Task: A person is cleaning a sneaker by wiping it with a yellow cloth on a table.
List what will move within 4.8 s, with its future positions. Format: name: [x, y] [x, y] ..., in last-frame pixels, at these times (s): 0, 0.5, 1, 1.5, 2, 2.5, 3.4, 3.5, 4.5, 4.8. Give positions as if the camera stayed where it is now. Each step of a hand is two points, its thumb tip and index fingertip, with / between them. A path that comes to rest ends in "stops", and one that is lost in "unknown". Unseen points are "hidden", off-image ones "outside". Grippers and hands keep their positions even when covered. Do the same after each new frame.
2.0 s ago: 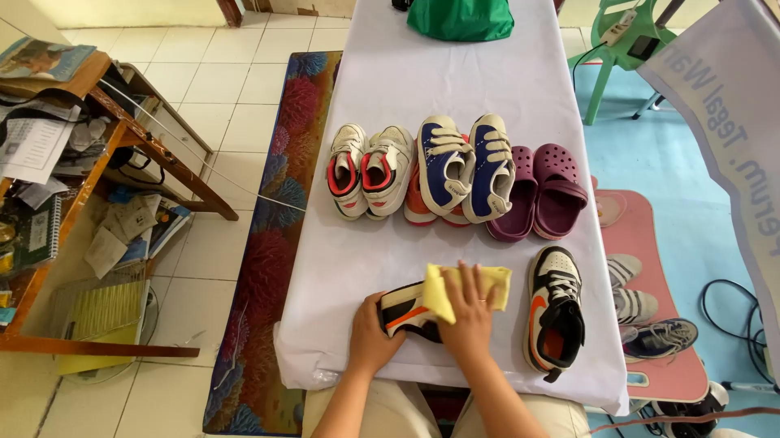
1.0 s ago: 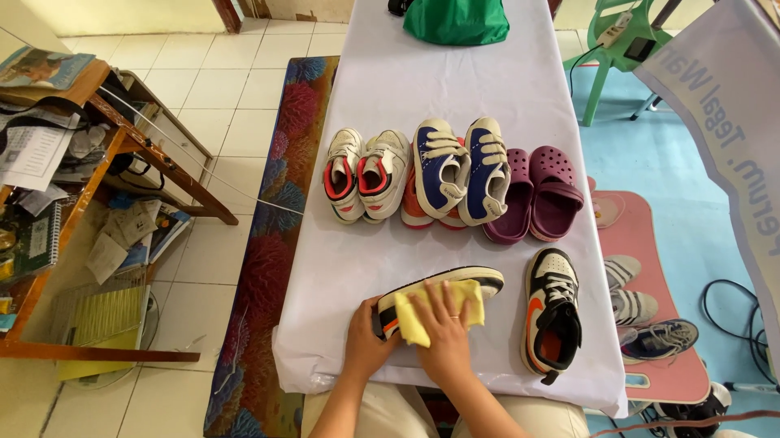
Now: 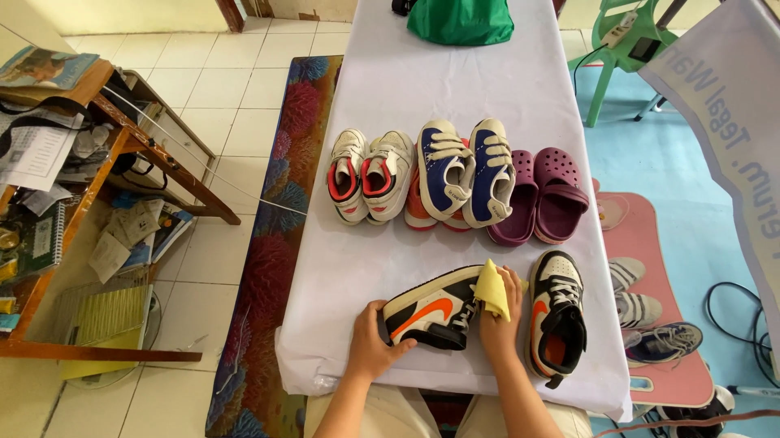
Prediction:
yellow cloth: [492, 290] [495, 293] [401, 323] [463, 297] [493, 291] [438, 312] [488, 284] [489, 280] [491, 293] [440, 310]
right hand: [492, 297]/[498, 271] [493, 301]/[497, 272] [386, 359]/[373, 317] [443, 326]/[441, 276] [488, 314]/[489, 274] [417, 343]/[409, 303] [488, 306]/[490, 267] [478, 303]/[476, 262] [488, 307]/[494, 272] [422, 338]/[412, 301]

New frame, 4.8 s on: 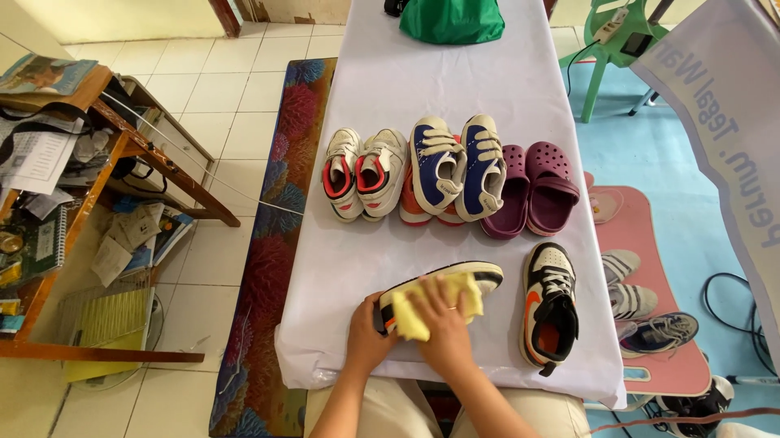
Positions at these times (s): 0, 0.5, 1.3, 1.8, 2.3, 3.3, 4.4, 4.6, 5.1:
yellow cloth: [435, 303] [476, 278] [457, 271] [421, 305] [474, 270] [482, 290] [487, 283] [488, 280] [420, 301]
right hand: [418, 331]/[407, 294] [469, 309]/[461, 263] [436, 292]/[433, 258] [409, 327]/[394, 296] [456, 289]/[458, 252] [475, 313]/[488, 270] [483, 305]/[482, 265] [484, 305]/[482, 263] [406, 337]/[393, 292]

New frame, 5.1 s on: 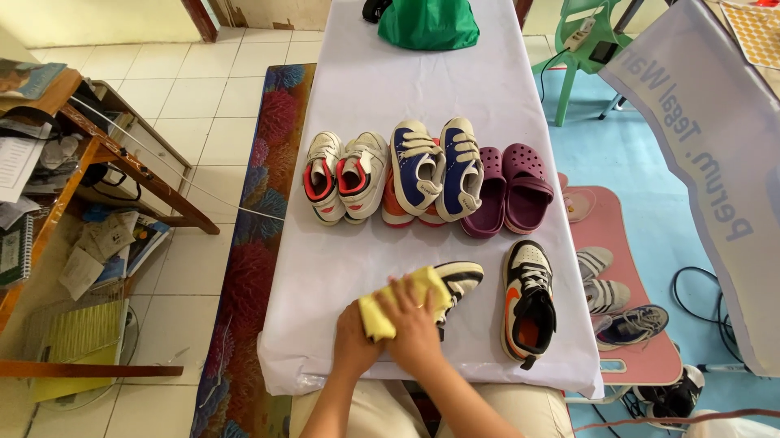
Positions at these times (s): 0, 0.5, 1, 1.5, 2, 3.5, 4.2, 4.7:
yellow cloth: [403, 302] [404, 308] [464, 282] [459, 291] [459, 291] [448, 286] [404, 305] [456, 287]
left hand: [383, 336]/[371, 308] [394, 336]/[374, 310] [379, 321]/[371, 294] [414, 310]/[389, 288] [443, 320]/[409, 294] [389, 335]/[366, 303] stops
right hand: [390, 339]/[376, 294] [387, 340]/[380, 295] [438, 302]/[461, 263] [343, 379]/[346, 333] [375, 346]/[378, 298] [440, 295]/[476, 265] [370, 323]/[374, 292] [437, 293]/[453, 267]

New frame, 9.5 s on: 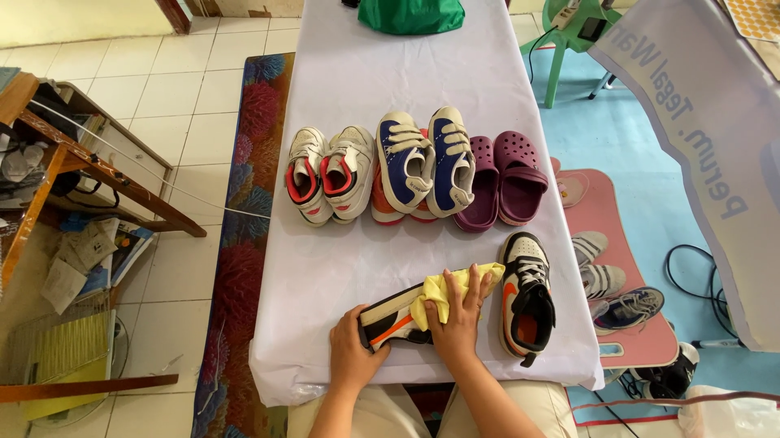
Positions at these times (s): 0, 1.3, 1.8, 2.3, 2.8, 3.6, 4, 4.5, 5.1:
yellow cloth: [452, 292] [452, 292] [452, 292] [451, 293] [437, 304] [400, 310] [428, 286] [460, 276] [412, 314]
right hand: [430, 300]/[445, 273] [430, 300]/[445, 274] [430, 299]/[445, 274] [426, 300]/[443, 273] [404, 312]/[420, 281] [363, 328]/[364, 304] [389, 298]/[400, 274] [449, 273]/[455, 258] [371, 328]/[383, 295]

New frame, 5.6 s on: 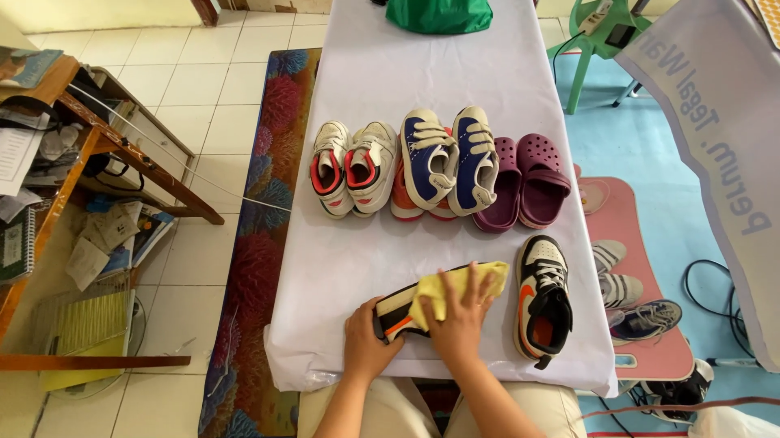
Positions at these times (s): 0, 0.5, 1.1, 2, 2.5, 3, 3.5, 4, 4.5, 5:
yellow cloth: [456, 293] [478, 285] [427, 313] [429, 304] [425, 319] [464, 297] [449, 302] [464, 334] [446, 347] [446, 340]
left hand: [402, 335]/[382, 300] [404, 333]/[381, 300] [382, 338]/[382, 301] [401, 327]/[376, 290] [396, 333]/[374, 292] [395, 319]/[380, 296] [377, 292]/[395, 286] [423, 337]/[416, 282] [391, 336]/[441, 297] [411, 345]/[431, 298]
right hand: [422, 298]/[438, 272] [467, 285]/[481, 265] [390, 338]/[402, 300] [398, 329]/[415, 284] [449, 306]/[468, 293] [502, 294]/[501, 278] [503, 307]/[500, 285] [489, 341]/[491, 332] [467, 358]/[457, 341] [471, 323]/[475, 321]

